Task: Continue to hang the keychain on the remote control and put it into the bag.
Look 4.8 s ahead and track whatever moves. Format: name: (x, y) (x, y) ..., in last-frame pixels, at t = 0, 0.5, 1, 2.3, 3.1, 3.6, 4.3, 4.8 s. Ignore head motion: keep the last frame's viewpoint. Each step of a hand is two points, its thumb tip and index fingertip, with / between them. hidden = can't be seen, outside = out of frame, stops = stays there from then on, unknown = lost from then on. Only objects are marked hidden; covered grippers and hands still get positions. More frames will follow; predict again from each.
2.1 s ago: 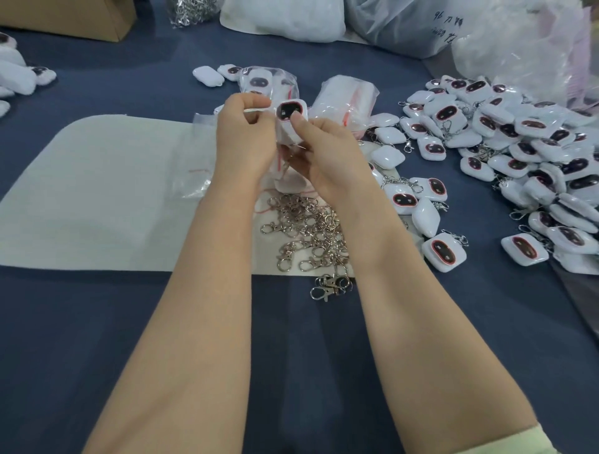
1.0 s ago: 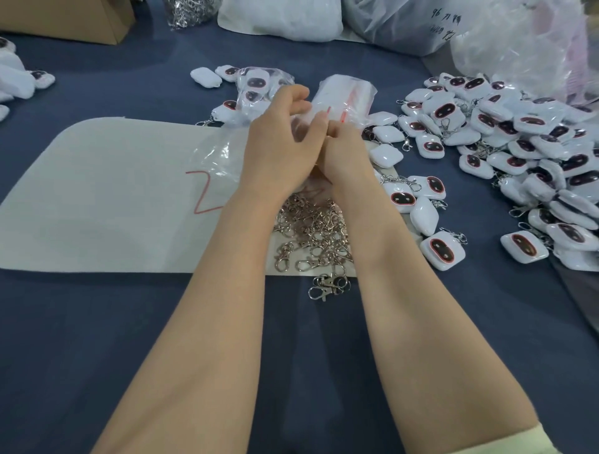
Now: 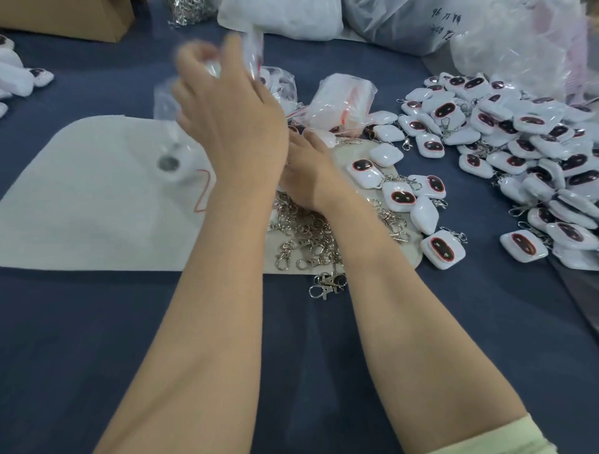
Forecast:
clear zip bag with red seal: (180, 117) (221, 149) (215, 146) (216, 145) (216, 146) (210, 146) (206, 140) (225, 141)
white keychain remote: (176, 161) (200, 167) (200, 167) (200, 167) (200, 167) (209, 166) (206, 160) (204, 159)
white keychain remote: (294, 136) (296, 134) (318, 125) (305, 126) (317, 108) (289, 118) (255, 139) (233, 153)
left hand: (234, 80)/(226, 39) (287, 142)/(281, 138) (283, 135)/(276, 131) (280, 129)/(277, 127) (279, 128)/(278, 126) (265, 114)/(271, 108) (258, 86)/(264, 71) (274, 120)/(270, 103)
right hand: (268, 159)/(260, 142) (300, 142)/(308, 134) (309, 131)/(312, 124) (298, 144)/(292, 124) (303, 118)/(326, 101) (279, 124)/(286, 115) (280, 134)/(258, 133) (303, 123)/(297, 103)

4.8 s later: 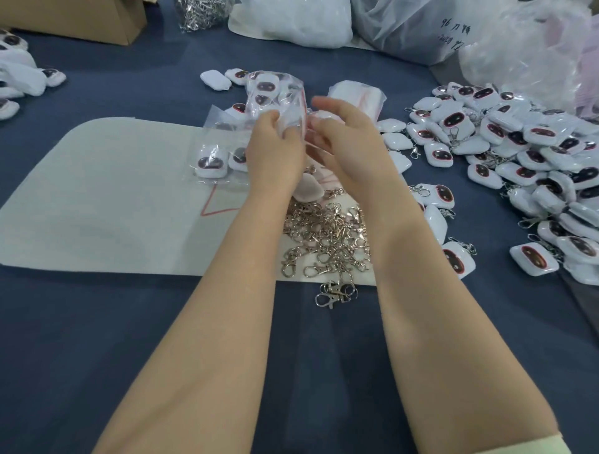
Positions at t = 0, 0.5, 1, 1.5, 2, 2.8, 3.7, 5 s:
white keychain remote: (212, 163) (194, 161) (194, 159) (194, 159) (194, 159) (194, 159) (197, 160) (186, 166)
white keychain remote: (241, 157) (225, 155) (227, 155) (227, 155) (227, 155) (227, 155) (234, 156) (224, 165)
white keychain remote: (307, 188) (320, 171) (344, 124) (340, 130) (326, 129) (322, 126) (293, 124) (255, 148)
left hand: (283, 126)/(280, 109) (278, 124)/(279, 126) (290, 135)/(277, 122) (289, 142)/(281, 125) (292, 141)/(282, 127) (286, 138)/(279, 123) (278, 125)/(278, 104) (294, 151)/(296, 133)
right hand: (312, 129)/(307, 109) (313, 160)/(315, 171) (328, 127)/(339, 132) (330, 124)/(327, 127) (316, 122)/(305, 125) (310, 135)/(301, 128) (295, 124)/(299, 132) (338, 121)/(324, 130)

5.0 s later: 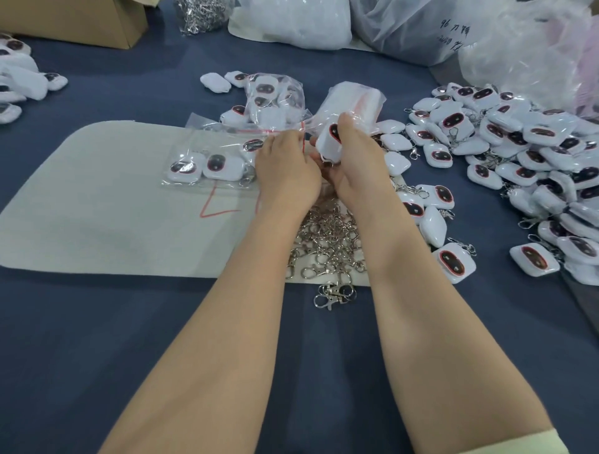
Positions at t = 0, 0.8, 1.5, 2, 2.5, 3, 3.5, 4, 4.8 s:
clear zip bag with red seal: (229, 150) (229, 150) (229, 150) (229, 150) (208, 162) stops
white keychain remote: (185, 168) (185, 167) (185, 167) (185, 167) (164, 180) stops
white keychain remote: (224, 167) (224, 166) (224, 166) (224, 166) (205, 177) stops
white keychain remote: (254, 150) (252, 149) (252, 149) (252, 149) (234, 158) stops
white keychain remote: (330, 141) (324, 136) (321, 134) (320, 135) (331, 137) (322, 136) (319, 135) (314, 130) (306, 122)
left hand: (293, 153)/(295, 135) (295, 152)/(300, 141) (294, 153)/(300, 139) (293, 152)/(301, 141) (301, 157)/(279, 144) (302, 154)/(290, 144) (295, 151)/(292, 142) (300, 115)/(311, 118) (263, 135)/(265, 117)
right hand: (337, 122)/(322, 132) (308, 135)/(309, 137) (311, 128)/(304, 131) (315, 131)/(303, 132) (321, 132)/(316, 132) (322, 129)/(310, 132) (321, 128)/(304, 132) (322, 121)/(310, 121) (304, 121)/(313, 123)

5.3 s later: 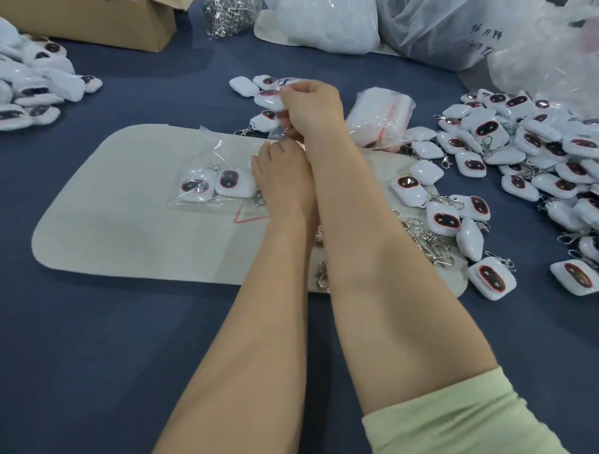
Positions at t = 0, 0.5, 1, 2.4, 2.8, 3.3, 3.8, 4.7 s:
clear zip bag with red seal: (229, 169) (229, 169) (237, 168) (245, 171) stops
white keychain remote: (271, 99) (259, 104) stops
white keychain remote: (410, 191) (410, 191) hidden (348, 145) (347, 145) (341, 145) (344, 147) (355, 145)
left hand: (282, 151)/(278, 147) (319, 163)/(300, 147) (325, 142)/(323, 131) (330, 152)/(337, 143) (330, 154)/(337, 144) (325, 153)/(332, 143) (334, 134)/(334, 141) (317, 137)/(328, 137)
right hand: (283, 95)/(274, 104) (336, 114)/(323, 112) (374, 172)/(370, 153) (333, 146)/(334, 143) (335, 146)/(329, 148) (338, 141)/(323, 147) (349, 127)/(327, 138) (341, 143)/(337, 140)

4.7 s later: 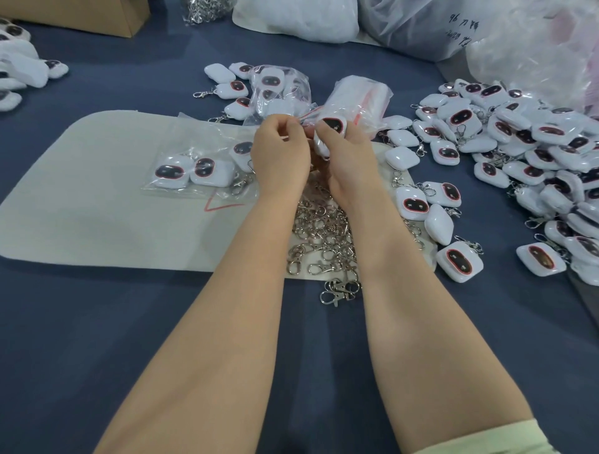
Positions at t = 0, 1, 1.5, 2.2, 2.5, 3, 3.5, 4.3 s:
white keychain remote: (330, 133) (314, 131) stops
right hand: (315, 130)/(311, 127) (308, 130)/(295, 129) (306, 133)/(297, 130) (308, 131)/(301, 126) (310, 133)/(298, 131) (308, 133)/(299, 131) (313, 133)/(310, 126) (310, 132)/(302, 124)

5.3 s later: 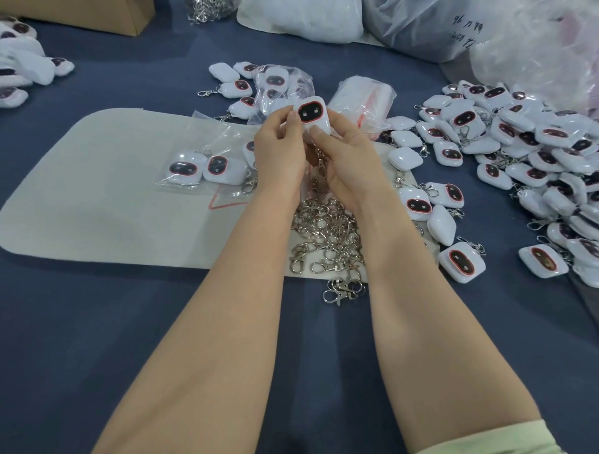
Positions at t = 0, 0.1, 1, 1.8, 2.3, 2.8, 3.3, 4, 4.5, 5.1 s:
white keychain remote: (313, 116) (314, 116) (315, 119) (330, 120) (332, 125) (325, 126) (323, 125) (335, 122) (327, 118) (331, 120)
left hand: (293, 116)/(300, 114) (295, 116)/(301, 114) (306, 113)/(305, 114) (308, 126)/(319, 110) (308, 130)/(323, 115) (306, 128)/(317, 117) (299, 124)/(299, 111) (308, 124)/(312, 110) (311, 122)/(318, 110) (315, 124)/(325, 113)
right hand: (309, 132)/(301, 117) (311, 134)/(304, 118) (317, 119)/(303, 119) (315, 122)/(320, 121) (315, 128)/(314, 128) (323, 122)/(308, 123) (312, 137)/(302, 124) (330, 122)/(323, 115) (319, 117)/(317, 117) (317, 121)/(318, 119)

